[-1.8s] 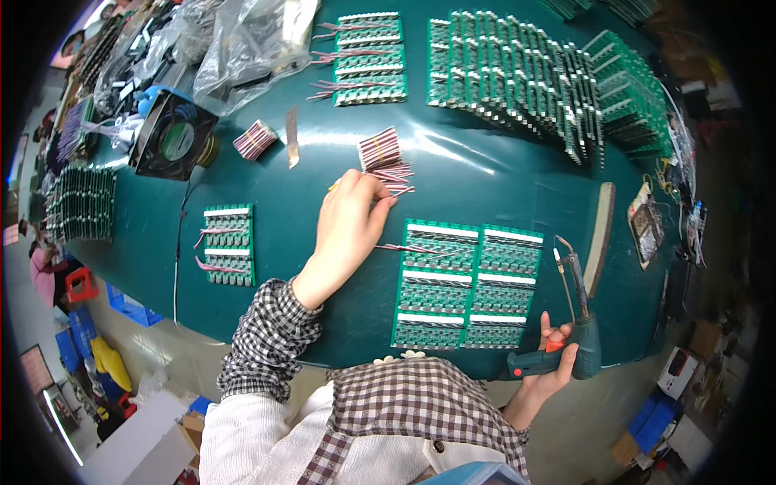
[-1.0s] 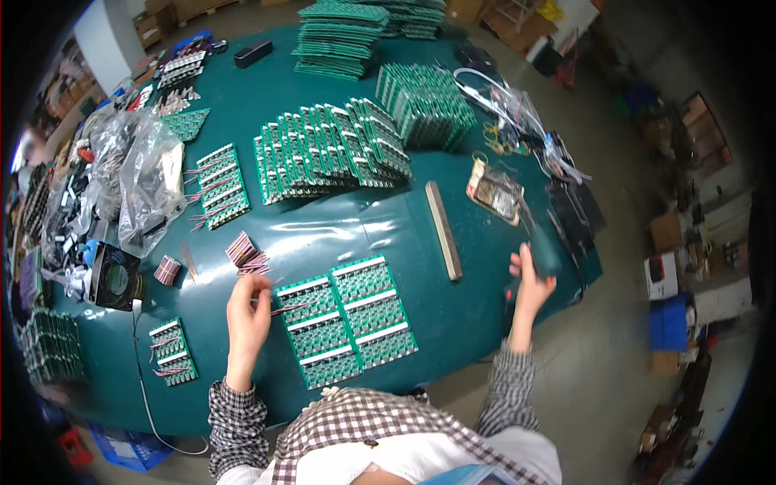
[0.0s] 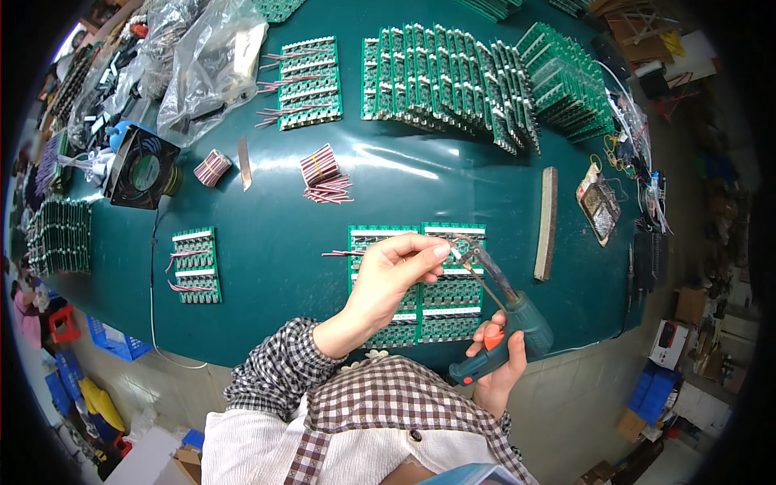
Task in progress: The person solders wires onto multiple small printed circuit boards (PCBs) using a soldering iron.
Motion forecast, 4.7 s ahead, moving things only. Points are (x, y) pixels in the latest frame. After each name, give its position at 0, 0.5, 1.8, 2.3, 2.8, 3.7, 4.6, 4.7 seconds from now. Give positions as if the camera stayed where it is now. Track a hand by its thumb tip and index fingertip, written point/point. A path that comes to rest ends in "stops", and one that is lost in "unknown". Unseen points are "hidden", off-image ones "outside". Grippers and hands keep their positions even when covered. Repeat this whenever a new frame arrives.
teal soldering gun with orange trigger: (524, 321) (523, 325) (524, 335) (503, 344) stops
short red, white and black wire: (446, 246) (442, 242) hidden (401, 264) (403, 262) hidden (400, 263) hidden
left hand: (440, 250)/(447, 244) (430, 248)/(439, 243) (400, 263)/(397, 261) stops
right hand: (521, 332)/(493, 313) (523, 333)/(496, 318) (512, 348)/(497, 326) (476, 358)/(477, 340) (471, 357)/(474, 340) stops

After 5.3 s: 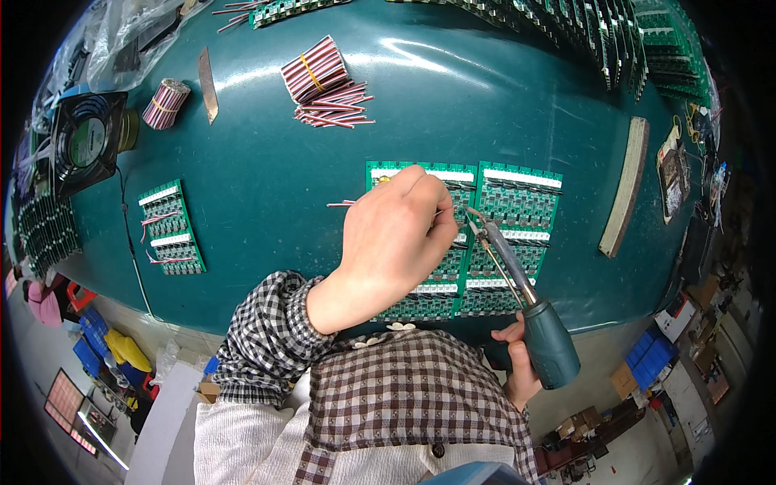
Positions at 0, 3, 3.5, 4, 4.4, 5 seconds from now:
right hand: (510, 344)/(520, 310) (504, 344)/(515, 311) (502, 342)/(515, 309) (508, 344)/(518, 312) (497, 346)/(518, 318) (494, 343)/(515, 318)

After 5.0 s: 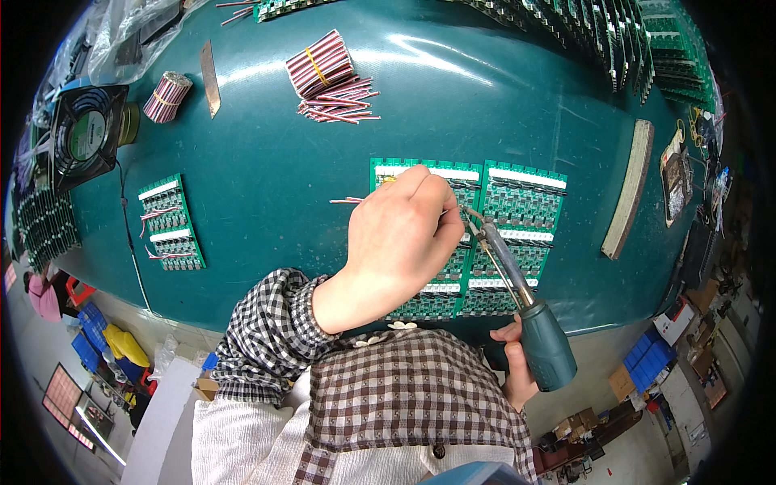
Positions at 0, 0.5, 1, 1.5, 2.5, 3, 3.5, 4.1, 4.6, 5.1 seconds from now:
teal soldering gun with orange trigger: (541, 333) (545, 333) (591, 293) (582, 269) (582, 266) (585, 269) (586, 276) (592, 297) (585, 310) (584, 297)
short red, white and black wire: hidden hidden hidden hidden hidden hidden (343, 107) (472, 221) (462, 187) (451, 155)
right hand: (495, 344)/(516, 319) (502, 346)/(520, 320) (581, 303)/(572, 265) (572, 278)/(559, 251) (577, 270)/(561, 250) (579, 274)/(563, 254) (581, 279)/(564, 259) (585, 308)/(570, 276) (572, 322)/(560, 287) (574, 310)/(559, 277)

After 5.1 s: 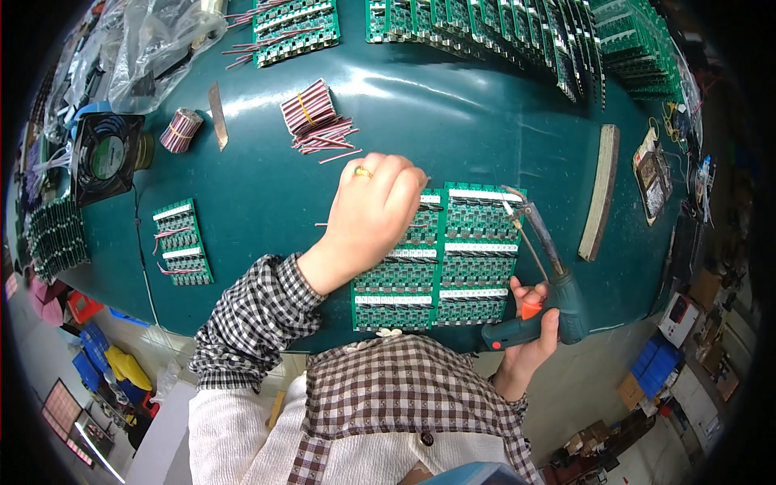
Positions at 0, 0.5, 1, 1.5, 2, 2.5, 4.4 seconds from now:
teal soldering gun with orange trigger: (565, 301) (568, 301) (570, 302) (569, 307) (567, 302) (569, 311) (533, 334)
short red, white and black wire: (426, 179) (432, 194) (437, 190) (436, 195) (434, 192) hidden hidden
left hand: (412, 190)/(418, 180) (420, 213)/(428, 205) (427, 215)/(432, 209) (433, 218)/(436, 216) (431, 214)/(432, 209) (436, 232)/(442, 226) (438, 224)/(437, 218)

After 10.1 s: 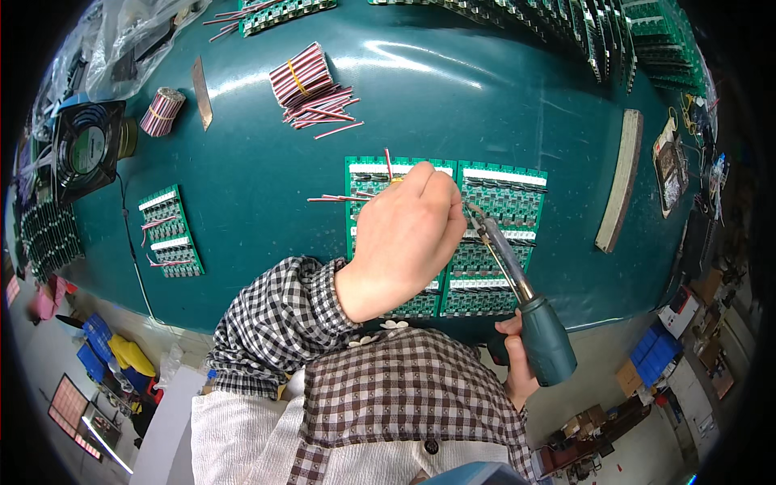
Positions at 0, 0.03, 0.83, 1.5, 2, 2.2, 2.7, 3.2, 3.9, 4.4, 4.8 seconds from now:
teal soldering gun with orange trigger: (541, 327) (541, 327) (543, 330) (543, 328) (542, 327) (544, 330) (554, 328) (569, 324) (573, 322) stops
left hand: (449, 209)/(448, 202) (449, 209)/(448, 202) (445, 209)/(446, 202) (446, 210)/(447, 203) (446, 210)/(447, 203) (447, 210)/(448, 202) (447, 207)/(446, 201) (336, 140)/(327, 133) (430, 206)/(440, 198) (412, 256)/(439, 234) (408, 220)/(431, 204)
right hand: (492, 337)/(517, 312) (492, 337)/(517, 313) (496, 341)/(520, 316) (497, 339)/(522, 313) (497, 337)/(519, 312) (499, 340)/(523, 314) (518, 339)/(529, 306) (540, 331)/(546, 299) (541, 332)/(549, 299) stops

